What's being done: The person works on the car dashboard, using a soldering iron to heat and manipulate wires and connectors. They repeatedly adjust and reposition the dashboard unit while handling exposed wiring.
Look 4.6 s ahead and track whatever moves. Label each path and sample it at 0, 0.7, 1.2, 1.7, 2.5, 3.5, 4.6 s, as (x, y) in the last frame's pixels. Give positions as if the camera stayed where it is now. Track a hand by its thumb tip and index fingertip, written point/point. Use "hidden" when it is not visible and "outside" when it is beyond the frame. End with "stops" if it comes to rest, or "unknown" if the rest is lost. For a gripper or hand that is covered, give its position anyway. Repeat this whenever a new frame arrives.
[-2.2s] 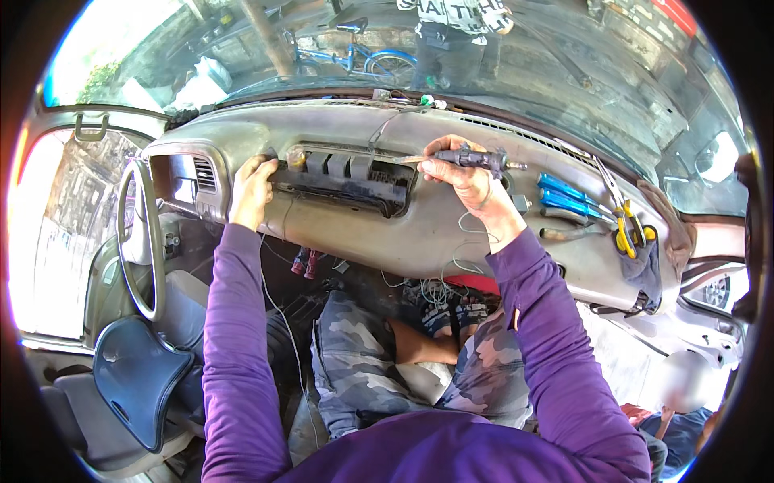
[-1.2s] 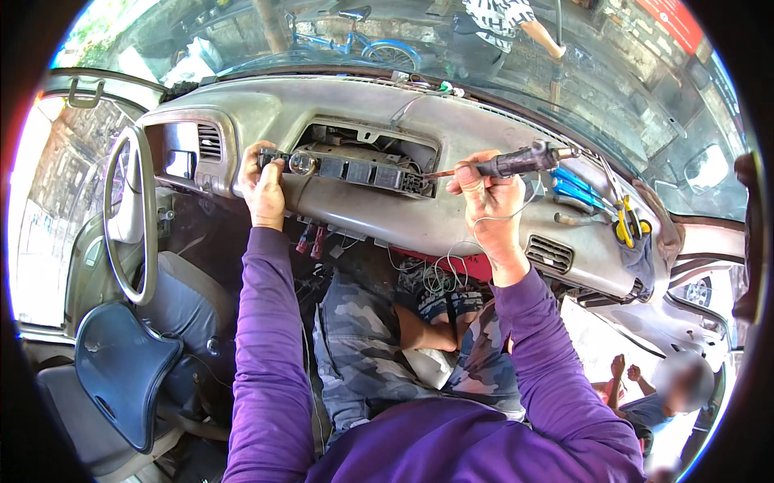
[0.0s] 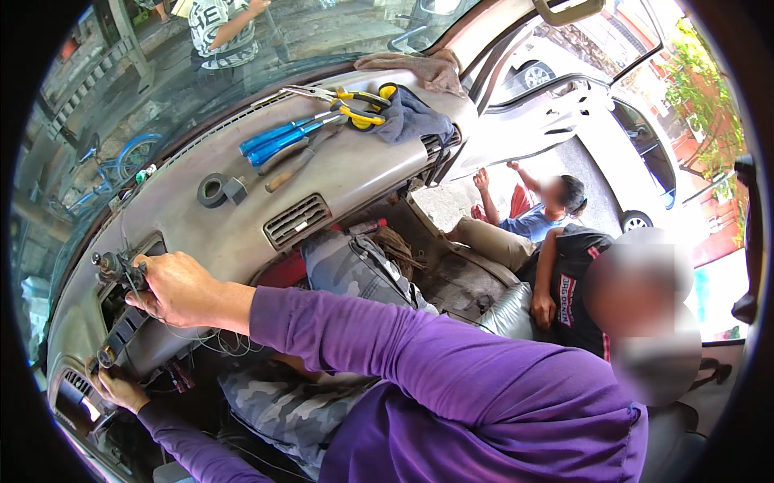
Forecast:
black probe-style soldering iron: (121, 270) (135, 294) (166, 247) (162, 271) (124, 275) (148, 253) (161, 273)
long black fuse and relay box: (126, 326) (125, 341) (143, 311) stops
dark cube relay: (137, 315) (148, 304) (161, 292) stops
left hand: (98, 366)/(92, 355) (99, 371)/(87, 362) (101, 341)/(101, 347) stops
right hand: (136, 303)/(149, 282) (141, 317)/(146, 282) (158, 280)/(174, 273) (159, 287)/(157, 283) (143, 292)/(148, 278) (142, 276)/(161, 271) (151, 292)/(168, 284)

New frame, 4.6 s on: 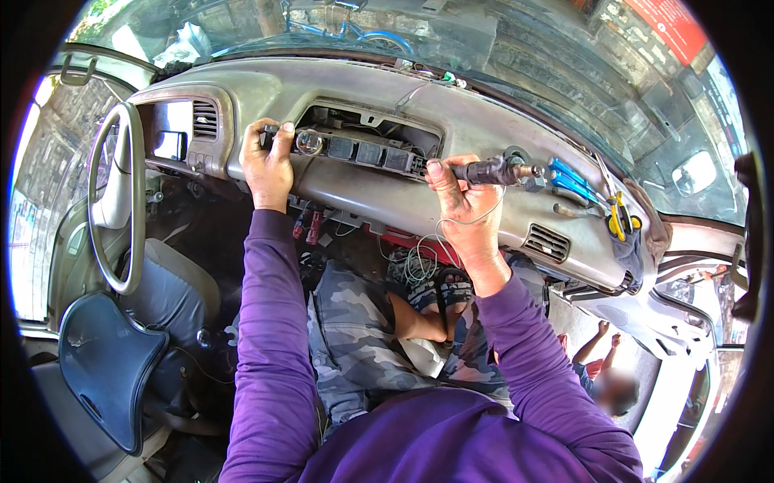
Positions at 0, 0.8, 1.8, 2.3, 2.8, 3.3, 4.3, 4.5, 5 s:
black probe-style soldering iron: (481, 171) (481, 146) (483, 174) (499, 174) stops
long black fuse and relay box: (353, 151) (351, 149) (343, 156) (354, 149) (359, 147) (364, 142) (361, 130) stops
thin gray jumper wire: (314, 341) (314, 341) (314, 341) (314, 341) (291, 273) (278, 219) (303, 326) (314, 297) (410, 317)
dark cube relay: (397, 159) (394, 159) (382, 163) (393, 157) (401, 155) (410, 134) (396, 122) stops
left hand: (289, 124)/(277, 126) (289, 123)/(277, 124) (278, 131)/(267, 135) (289, 126)/(277, 124) (290, 126)/(282, 124) (277, 127)/(286, 120) (309, 278)/(302, 276) (308, 274)/(308, 273) (378, 270)/(378, 273)
right hand: (431, 164)/(437, 173) (434, 148)/(434, 163) (459, 150)/(460, 137) (497, 140)/(492, 133) (427, 231)/(425, 217) (284, 179)/(284, 171) (390, 311)/(391, 297) (386, 303)/(387, 290) (392, 291)/(382, 283)

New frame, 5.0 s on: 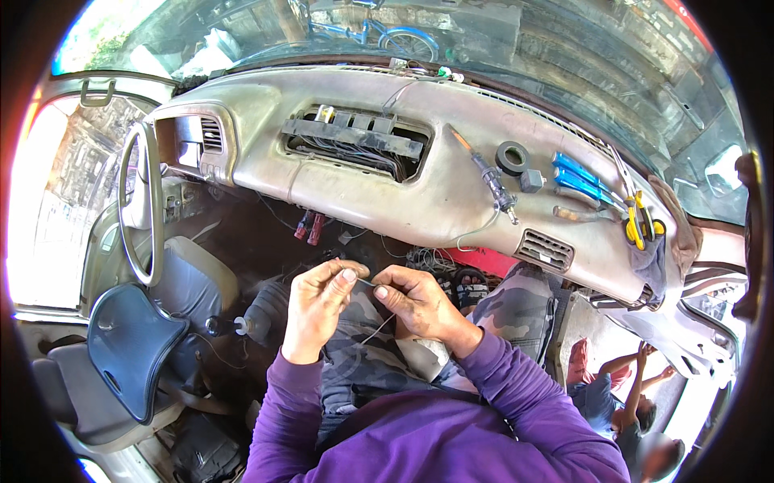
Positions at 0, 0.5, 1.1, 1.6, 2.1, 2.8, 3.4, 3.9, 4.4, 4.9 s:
long black fuse and relay box: (353, 133) (353, 133) (357, 135) (350, 148) (354, 155) (354, 152) (358, 147) stops
thin gray jumper wire: (387, 320) (400, 319) (392, 321) (393, 322) (418, 292) (407, 288) (389, 275) stops
dark cube relay: (383, 124) (383, 124) (384, 126) (368, 152) (387, 165) (387, 161) (395, 154) stops
left hand: (356, 273)/(360, 275) (345, 233)/(345, 239) (313, 105)/(292, 120) (271, 104)/(271, 114) (277, 124)/(271, 125) (276, 122)/(271, 124) (281, 117)/(277, 120) stops
right hand: (374, 293)/(367, 284) (395, 274)/(391, 269) (384, 275)/(382, 271) (399, 264)/(399, 254) (447, 181)/(451, 177) (415, 181)/(417, 175) (406, 172)/(411, 165) stops

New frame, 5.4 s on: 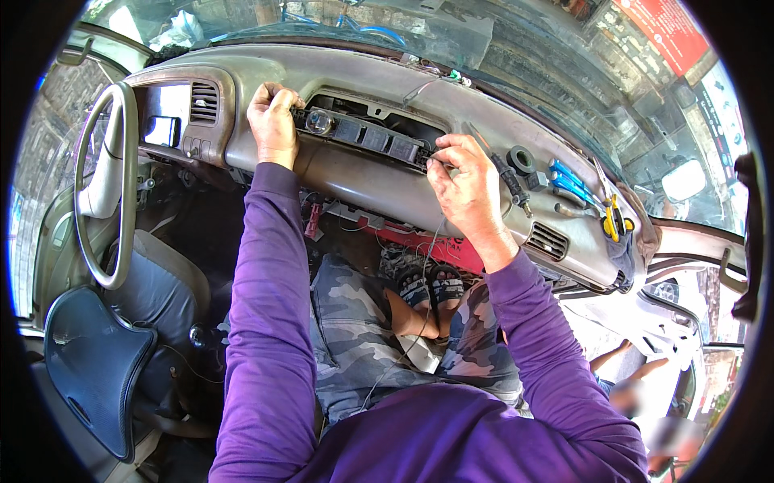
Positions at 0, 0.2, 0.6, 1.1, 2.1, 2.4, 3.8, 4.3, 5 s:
long black fuse and relay box: (366, 135) (366, 135) (366, 136) (365, 137) (364, 143) (355, 148) (351, 155) stops
dark cube relay: (403, 147) (404, 147) (403, 148) (401, 148) (397, 156) (385, 161) (382, 168) stops
left hand: (288, 95)/(286, 96) (288, 94)/(287, 96) (287, 95)/(285, 97) (289, 92)/(286, 95) (284, 97)/(281, 102) (279, 105)/(276, 109) stops
right hand: (432, 164)/(437, 157) (433, 164)/(437, 158) (431, 164)/(436, 159) (436, 163)/(439, 159) (426, 167)/(435, 163) (419, 172)/(427, 169) (421, 175)/(429, 169) (427, 170)/(433, 165) (422, 177)/(430, 175)

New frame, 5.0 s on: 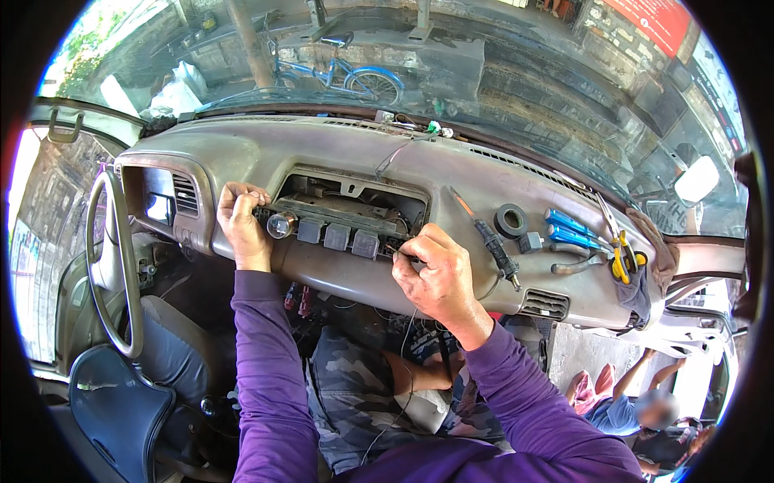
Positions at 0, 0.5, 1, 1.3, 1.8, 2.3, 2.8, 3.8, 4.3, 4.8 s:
long black fuse and relay box: (333, 233) (324, 236) (324, 238) (326, 237) (327, 238) (329, 238) (337, 233) (339, 220) (343, 200) (344, 188)
thin gray jumper wire: (403, 344) (405, 344) (406, 342) (406, 342) (405, 342) (405, 342) (396, 333) (421, 339) (426, 338) (430, 343)
dark cube relay: (365, 244) (354, 248) (355, 250) (357, 249) (360, 248) (360, 250) (367, 243) (377, 226) (401, 210) (403, 211)
left hand: (251, 197)/(247, 198) (244, 199)/(238, 201) (244, 201)/(239, 203) (245, 201)/(240, 203) (246, 201)/(241, 202) (247, 200)/(240, 201) (253, 193)/(247, 195) (265, 176)/(262, 183) (262, 170)/(244, 170) (357, 166)/(302, 163)
right hand: (400, 257)/(407, 256) (392, 259)/(404, 262) (391, 260)/(400, 261) (393, 260)/(404, 266) (393, 260)/(404, 264) (396, 260)/(405, 261) (435, 230)/(434, 229) (374, 258)/(385, 210) (388, 227)/(401, 197) (396, 228)/(410, 202)

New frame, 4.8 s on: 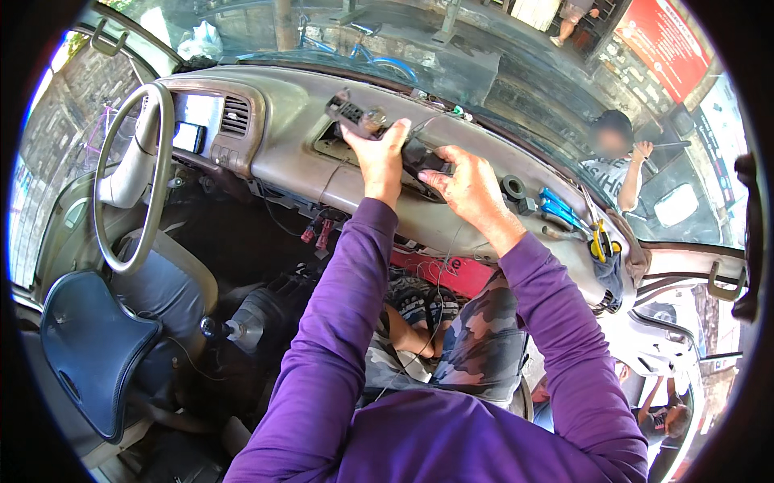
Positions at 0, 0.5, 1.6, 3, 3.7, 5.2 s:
thin gray jumper wire: (440, 278) (417, 283) (448, 274) (453, 281) (476, 283) (464, 272)
dark cube relay: (433, 162) (425, 165) (430, 162) (431, 169) (492, 153) (477, 142)
left hand: (403, 120)/(349, 114) (395, 124)/(345, 119) (427, 143)/(352, 112) (426, 149)/(359, 112) (420, 138)/(352, 114) (389, 145)/(358, 115)
right hand: (427, 173)/(439, 157) (471, 154)/(471, 175) (427, 182)/(457, 177) (436, 187)/(463, 186) (467, 163)/(503, 165) (471, 151)/(481, 137)

